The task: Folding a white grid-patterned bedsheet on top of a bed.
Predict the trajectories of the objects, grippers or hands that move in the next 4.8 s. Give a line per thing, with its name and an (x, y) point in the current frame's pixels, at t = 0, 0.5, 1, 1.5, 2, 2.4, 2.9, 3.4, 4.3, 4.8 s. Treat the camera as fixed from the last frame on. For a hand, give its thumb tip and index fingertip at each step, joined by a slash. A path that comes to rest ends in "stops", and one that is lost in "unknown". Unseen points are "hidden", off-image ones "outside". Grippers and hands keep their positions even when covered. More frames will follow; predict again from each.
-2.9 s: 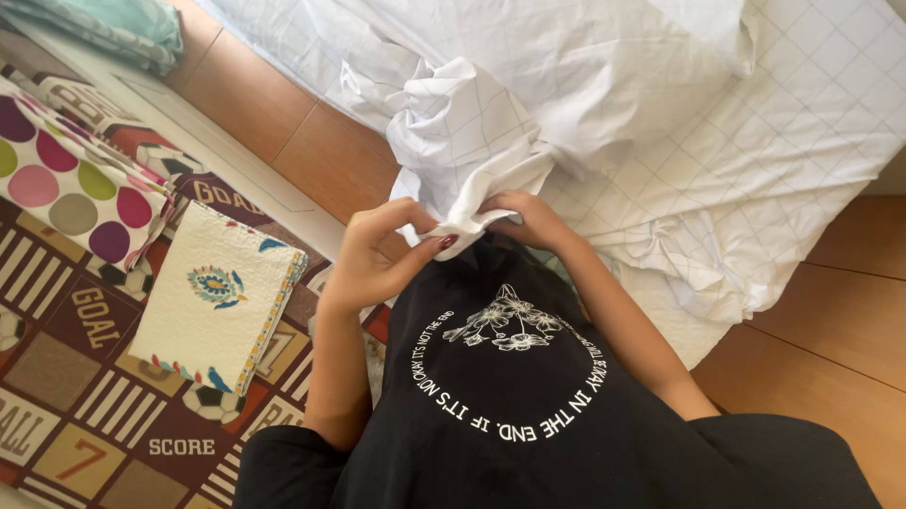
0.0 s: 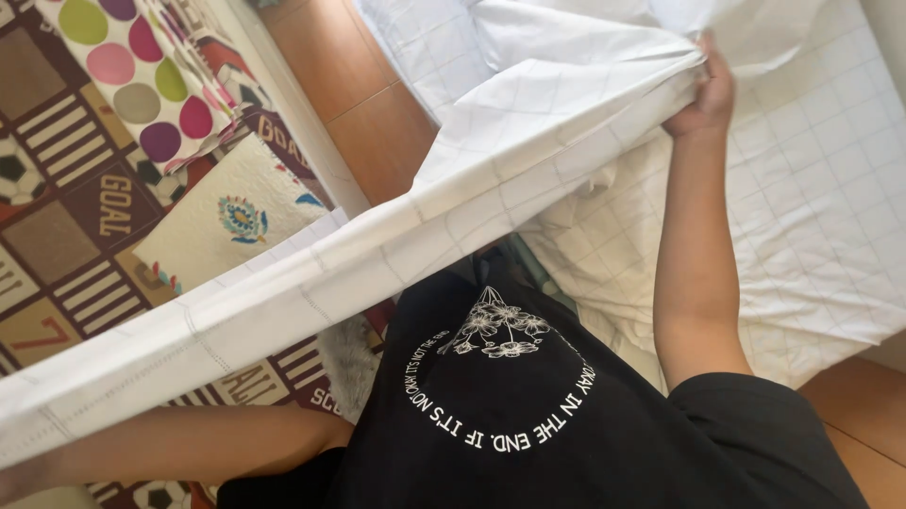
white grid-patterned bedsheet: (503, 148) (722, 224) (725, 228) (710, 206) (695, 215) (688, 206) (679, 190) (677, 194) (685, 192) (677, 190)

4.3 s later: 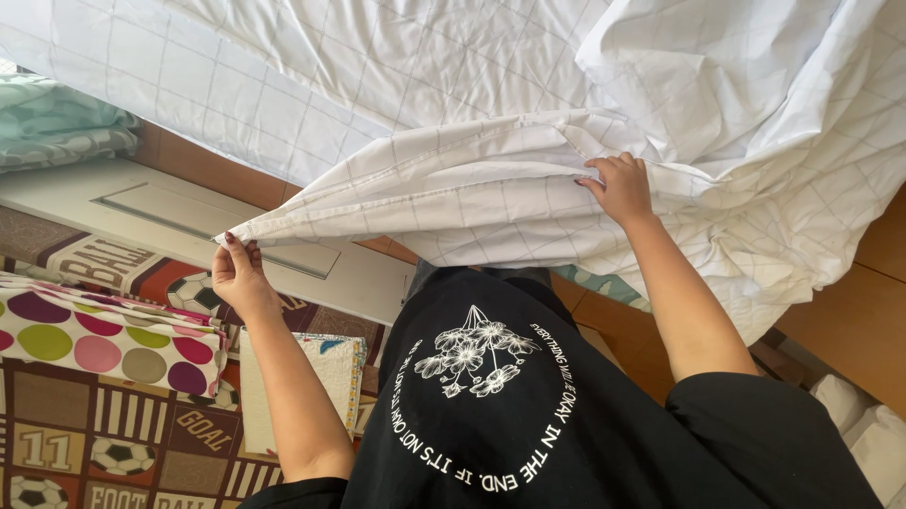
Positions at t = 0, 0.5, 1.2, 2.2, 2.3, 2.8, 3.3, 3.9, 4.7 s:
white grid-patterned bedsheet: (602, 141) (593, 136) (580, 134) (595, 149) (594, 152) (591, 120) (658, 90) (555, 107) (527, 122)
left hand: (228, 239)/(238, 240) (235, 240)/(245, 241) (233, 243)/(241, 244) (223, 192)/(224, 184) (227, 169)/(218, 167) outside outside (308, 210)/(310, 198) (306, 203)/(287, 196)
right hand: (581, 181)/(587, 172) (567, 160)/(566, 160) (578, 158)/(575, 158) (713, 119)/(714, 108) (737, 108)/(731, 88) unknown

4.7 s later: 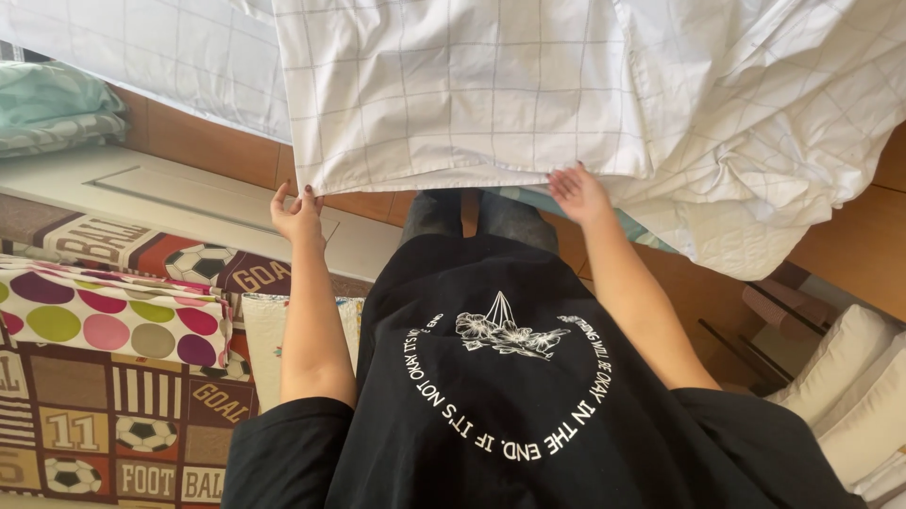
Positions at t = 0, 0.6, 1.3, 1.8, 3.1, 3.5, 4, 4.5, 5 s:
white grid-patterned bedsheet: (524, 85) (511, 81) (501, 89) (498, 95) (495, 85) (502, 61) (592, 3) outside outside
left hand: (308, 190)/(290, 185) (299, 189)/(293, 188) (288, 192)/(281, 189) (290, 192)/(284, 190) (283, 186)/(284, 185) (290, 183)/(293, 185) unknown
right hand: (578, 163)/(565, 170) (524, 164)/(520, 176) (525, 180)/(527, 180) (592, 170)/(584, 172) (609, 148)/(604, 154) (624, 144)/(614, 155) unknown

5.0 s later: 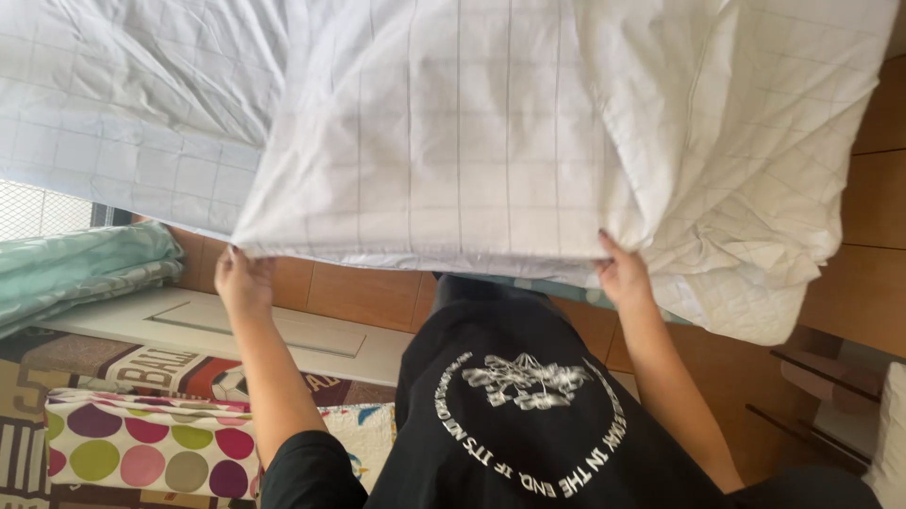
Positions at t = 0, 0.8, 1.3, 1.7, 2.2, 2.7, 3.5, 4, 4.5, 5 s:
white grid-patterned bedsheet: (495, 127) (452, 176) (489, 180) (494, 167) (502, 166) (486, 150) (495, 139) (485, 145) (486, 138) (477, 122)
left hand: (234, 247)/(238, 244) (139, 263)/(148, 266) (376, 275)/(391, 279) (492, 266)/(502, 268) (513, 270)/(517, 270) (474, 274)/(475, 272) (454, 266)/(454, 270) (449, 279)/(450, 281) (446, 286)/(448, 288) (449, 307)/(451, 307)
right hand: (604, 236)/(604, 227) (539, 283)/(536, 280) (537, 272)/(535, 273) (547, 275)/(542, 274) (557, 254)/(554, 260) (559, 199)/(589, 180) (570, 208)/(574, 194) (625, 190)/(622, 178) (587, 112)/(587, 115) (498, 114)/(516, 104)

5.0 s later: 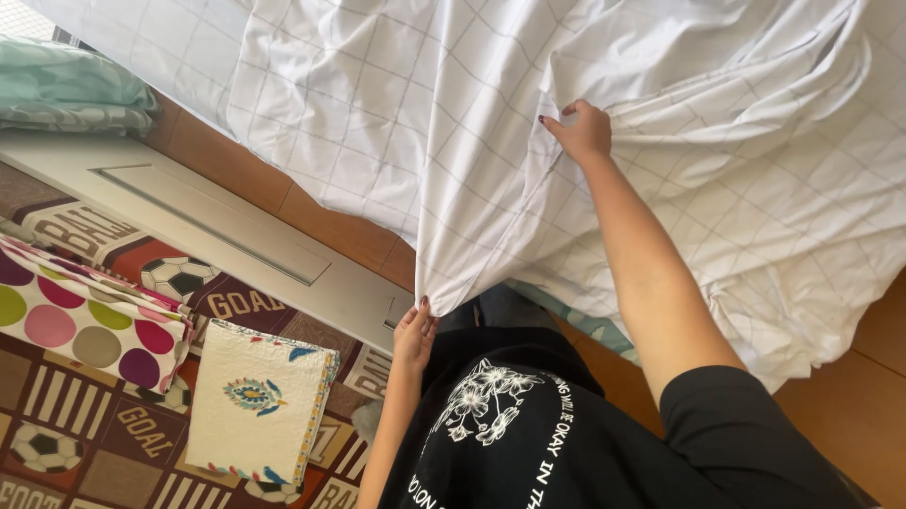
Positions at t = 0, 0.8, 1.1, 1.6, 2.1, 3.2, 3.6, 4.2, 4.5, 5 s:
white grid-patterned bedsheet: (517, 120) (525, 175) (522, 182) (552, 170) (537, 180) hidden (734, 111) (530, 152) (546, 163) (628, 202)
left hand: (423, 304)/(424, 304) (432, 295)/(431, 292) (423, 286)/(427, 281) (380, 250)/(405, 233) (330, 298)/(341, 276) unknown
right hand: (543, 121)/(566, 116) (742, 279)/(731, 274) (722, 287)/(718, 282) (770, 327)/(761, 307) (710, 360)/(694, 345) unknown

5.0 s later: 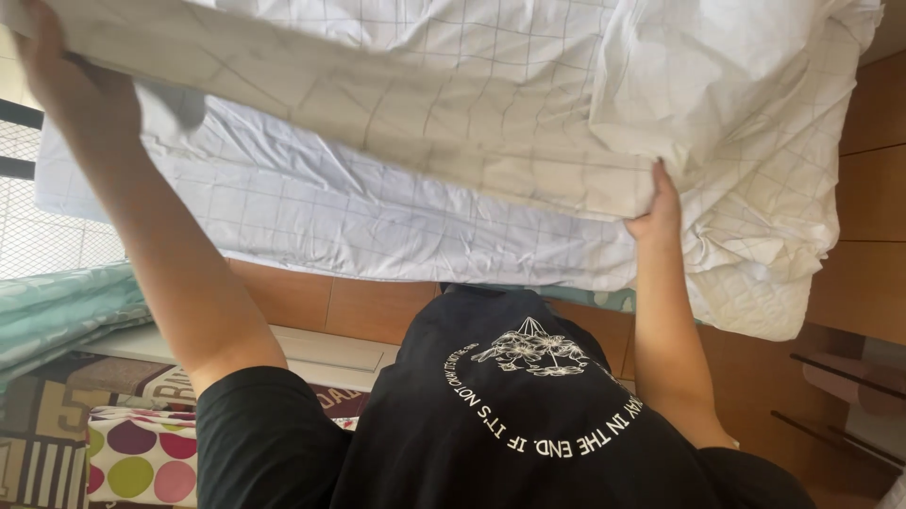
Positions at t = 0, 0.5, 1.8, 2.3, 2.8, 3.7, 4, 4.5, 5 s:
white grid-patterned bedsheet: (510, 99) (530, 109) (519, 102) (504, 92) (483, 112) (471, 99) (466, 99) (481, 118) (501, 119)
left hand: (44, 21)/outside (247, 192)/(264, 187) (515, 233)/(518, 230) (462, 243)/(468, 237) (320, 252)/(322, 241) (311, 260)/(318, 255) (308, 253)/(315, 249) (320, 269)/(329, 265) (318, 270)/(327, 265)
right hand: (651, 165)/(639, 156) (602, 230)/(589, 222) (574, 220)/(578, 220) (588, 168)/(588, 174) (613, 150)/(600, 142) (597, 39)/(565, 31) outside (565, 149)/(551, 149) (569, 157)/(554, 148)

